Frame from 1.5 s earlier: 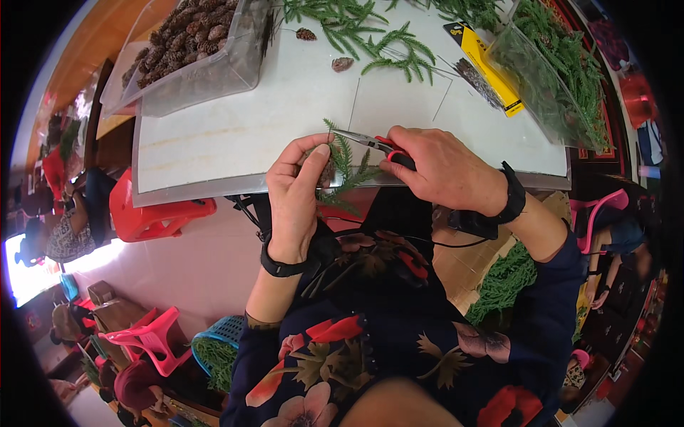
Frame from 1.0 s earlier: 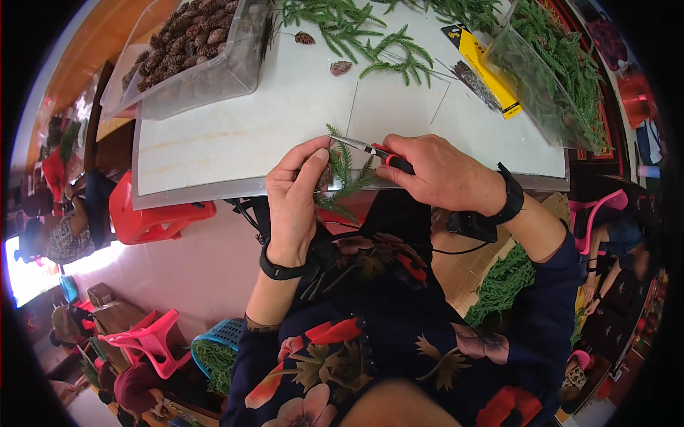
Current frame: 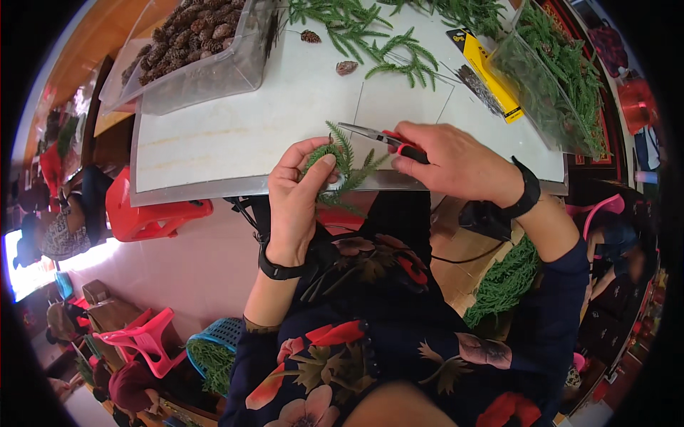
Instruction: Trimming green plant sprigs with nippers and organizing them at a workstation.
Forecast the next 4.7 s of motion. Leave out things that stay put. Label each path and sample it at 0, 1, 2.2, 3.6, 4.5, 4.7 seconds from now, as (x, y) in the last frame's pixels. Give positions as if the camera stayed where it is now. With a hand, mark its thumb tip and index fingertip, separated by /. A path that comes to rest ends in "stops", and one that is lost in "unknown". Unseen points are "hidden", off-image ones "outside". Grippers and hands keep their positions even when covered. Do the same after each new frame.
red and black needle-nose pliers: (385, 138) (371, 155) (372, 161) (380, 157) (375, 162) (381, 166)
green sprig with attached pine cone: (341, 171) (336, 173) (335, 186) (337, 185) (338, 185) (344, 184)
left hand: (330, 159)/(329, 141) (324, 160)/(325, 145) (322, 160)/(330, 151) (322, 154)/(325, 156) (326, 155)/(333, 152) (329, 158)/(335, 151)
right hand: (399, 167)/(406, 149) (377, 182)/(374, 169) (381, 186)/(390, 169) (393, 180)/(392, 159) (390, 185)/(390, 165) (390, 183)/(392, 164)

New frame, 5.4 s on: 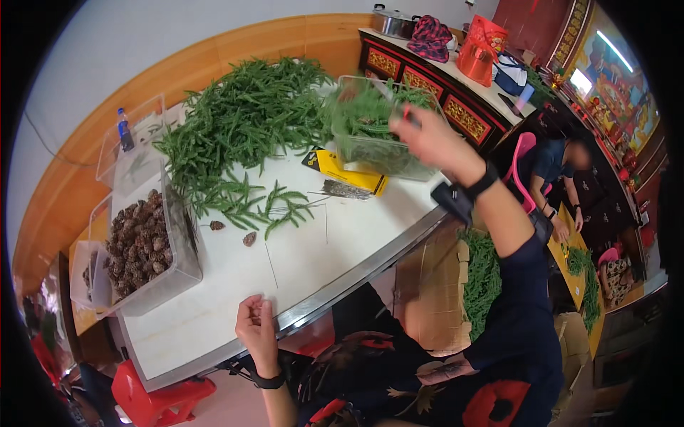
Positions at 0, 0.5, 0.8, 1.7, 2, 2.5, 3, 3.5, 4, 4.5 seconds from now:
red and black needle-nose pliers: (407, 113) (407, 65) (349, 195) (312, 224) (320, 219) stops
green sprig with attached pine cone: (374, 107) (379, 93) stops
small brown pine cone: (217, 225) (217, 225) (217, 225) (215, 223) (215, 223) (263, 231) (276, 229) (274, 228) (275, 234) (272, 234)
thin metal wire: hidden hidden hidden hidden (283, 210) (266, 233) hidden hidden hidden hidden
left hand: (266, 303)/(260, 298) (272, 302)/(266, 301) (272, 301)/(267, 300) (223, 225)/(210, 222) (222, 225)/(201, 210) (267, 242)/(225, 215) (265, 232)/(261, 228) (260, 228)/(262, 230) (260, 225)/(263, 236) (247, 225)/(257, 234)
right hand: (389, 125)/(393, 123) (393, 71)/(403, 77) (348, 207)/(353, 189) (315, 236)/(315, 216) (293, 216)/(292, 202) (267, 240)/(258, 229) (272, 241)/(270, 233) (274, 239)/(268, 229) (276, 239)/(269, 234) (273, 243)/(264, 238)

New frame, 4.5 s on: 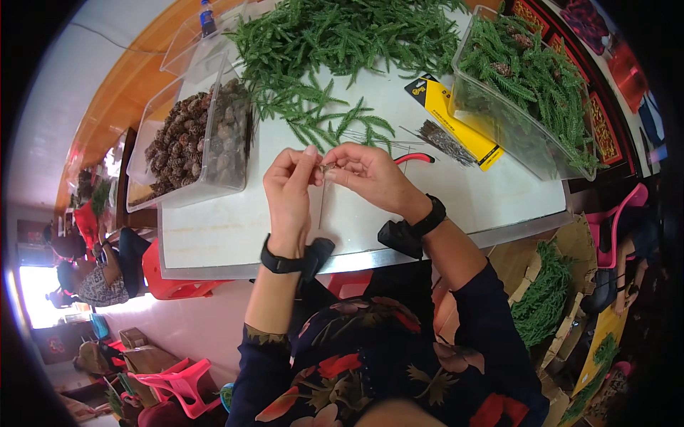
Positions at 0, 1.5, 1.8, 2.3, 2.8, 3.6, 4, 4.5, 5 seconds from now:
small brown pine cone: (328, 169) (331, 122) (335, 120) (336, 119) (351, 100) (347, 103) (342, 115) (343, 118) (351, 111)
branched green sprig: (312, 120) (304, 112) (317, 118) (329, 134) (320, 122) (322, 123) (326, 134) (327, 131) (327, 123)
thin metal wire: hidden (333, 118) (338, 114) (335, 113) (354, 88) (352, 90) (347, 108) (345, 108) (350, 103)
left hand: (304, 147)/(314, 161) (284, 117)/(291, 115) (281, 117)/(276, 109) (313, 127)/(316, 119) (308, 129)/(300, 124) (296, 126)/(299, 122) (306, 131)/(305, 128) (299, 126)/(308, 119) (298, 122)/(303, 113)
right hand: (330, 176)/(324, 165) (340, 123)/(332, 108) (344, 130)/(336, 117) (344, 132)/(338, 116) (357, 113)/(353, 93) (355, 112)/(352, 95) (347, 131)/(346, 107) (347, 134)/(346, 111) (357, 127)/(355, 107)

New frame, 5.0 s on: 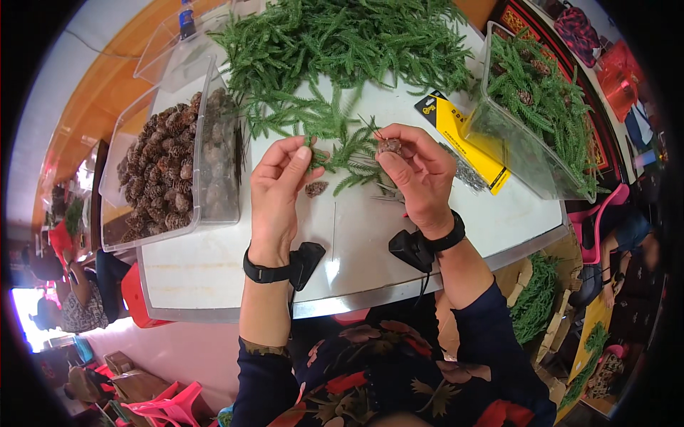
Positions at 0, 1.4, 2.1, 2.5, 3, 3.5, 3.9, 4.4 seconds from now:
small brown pine cone: (389, 147) (351, 271) (343, 272) (343, 274) (338, 278) (333, 288) (324, 298) (333, 324)
branched green sprig: (338, 149) (317, 243) (307, 250) (312, 254) (311, 266) (312, 268) (306, 277) (325, 316)
thin metal wire: (373, 130) (334, 265) (326, 266) (326, 269) hidden hidden hidden (322, 299)
left hand: (305, 148)/(308, 136) (292, 246)/(298, 244) (295, 260)/(291, 259) (301, 264)/(294, 262) (284, 271)/(295, 263) (304, 276)/(311, 268) (308, 285)/(308, 279) (328, 308)/(325, 301)
right hand: (381, 160)/(377, 135) (340, 276)/(341, 262) (335, 279)/(338, 264) (337, 283)/(338, 268) (333, 285)/(331, 269) (327, 292)/(330, 278) (316, 307)/(320, 288) (317, 299)/(317, 282)

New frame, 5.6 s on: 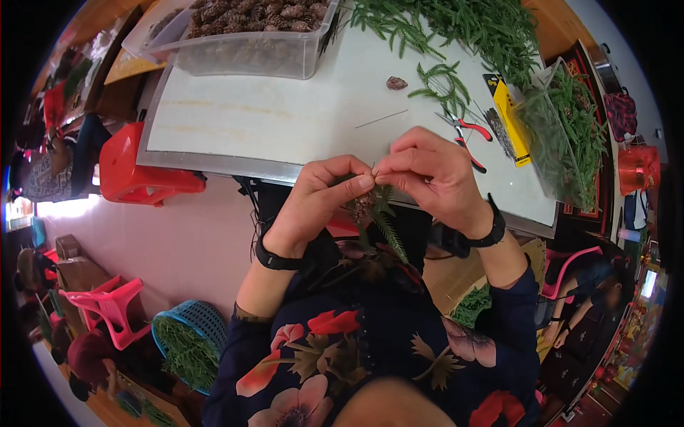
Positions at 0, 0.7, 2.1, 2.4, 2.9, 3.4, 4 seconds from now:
small brown pine cone: (362, 204) hidden (357, 218) (361, 227) (364, 223) (354, 224) hidden
branched green sprig: (379, 211) (378, 221) (377, 218) (382, 225) (386, 223) (378, 234) (392, 210)
thin metal wire: (373, 175) (384, 198) (381, 186) (386, 199) hidden hidden hidden
left hand: (370, 177)/(375, 181) (381, 206)/(375, 200) (372, 188)/(379, 192) (378, 201)/(382, 205) (378, 192)/(384, 196) (370, 198)/(378, 201) (404, 205)/(401, 196)
right hand: (384, 179)/(383, 169) (397, 195)/(398, 189) (394, 183)/(381, 169) (400, 198)/(390, 190) (407, 182)/(398, 176) (404, 207)/(396, 200) (418, 197)/(420, 193)

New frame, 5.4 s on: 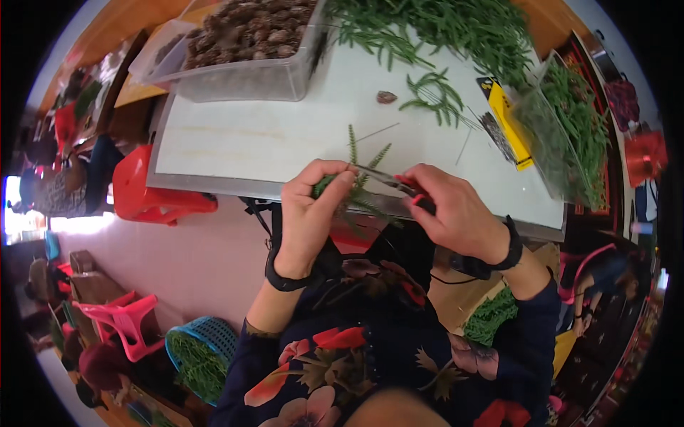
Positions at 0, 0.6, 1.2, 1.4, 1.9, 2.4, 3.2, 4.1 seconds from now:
small brown pine cone: (348, 194) (340, 213) (338, 214) (337, 214) (334, 216) (339, 211) stops
branched green sprig: (355, 184) (356, 201) (356, 203) (354, 188) (360, 221) (355, 215) (359, 210) (356, 207)
left hand: (348, 178)/(352, 172) (349, 186)/(352, 183) (351, 191)/(354, 183) (350, 187)/(351, 176) stops
right hand: (413, 203)/(409, 181) (407, 206)/(405, 184) (405, 205)/(410, 185) (408, 205)/(414, 188) (413, 200)/(406, 176) (410, 206)/(414, 188) (407, 208)/(413, 190) (402, 212)/(410, 193)

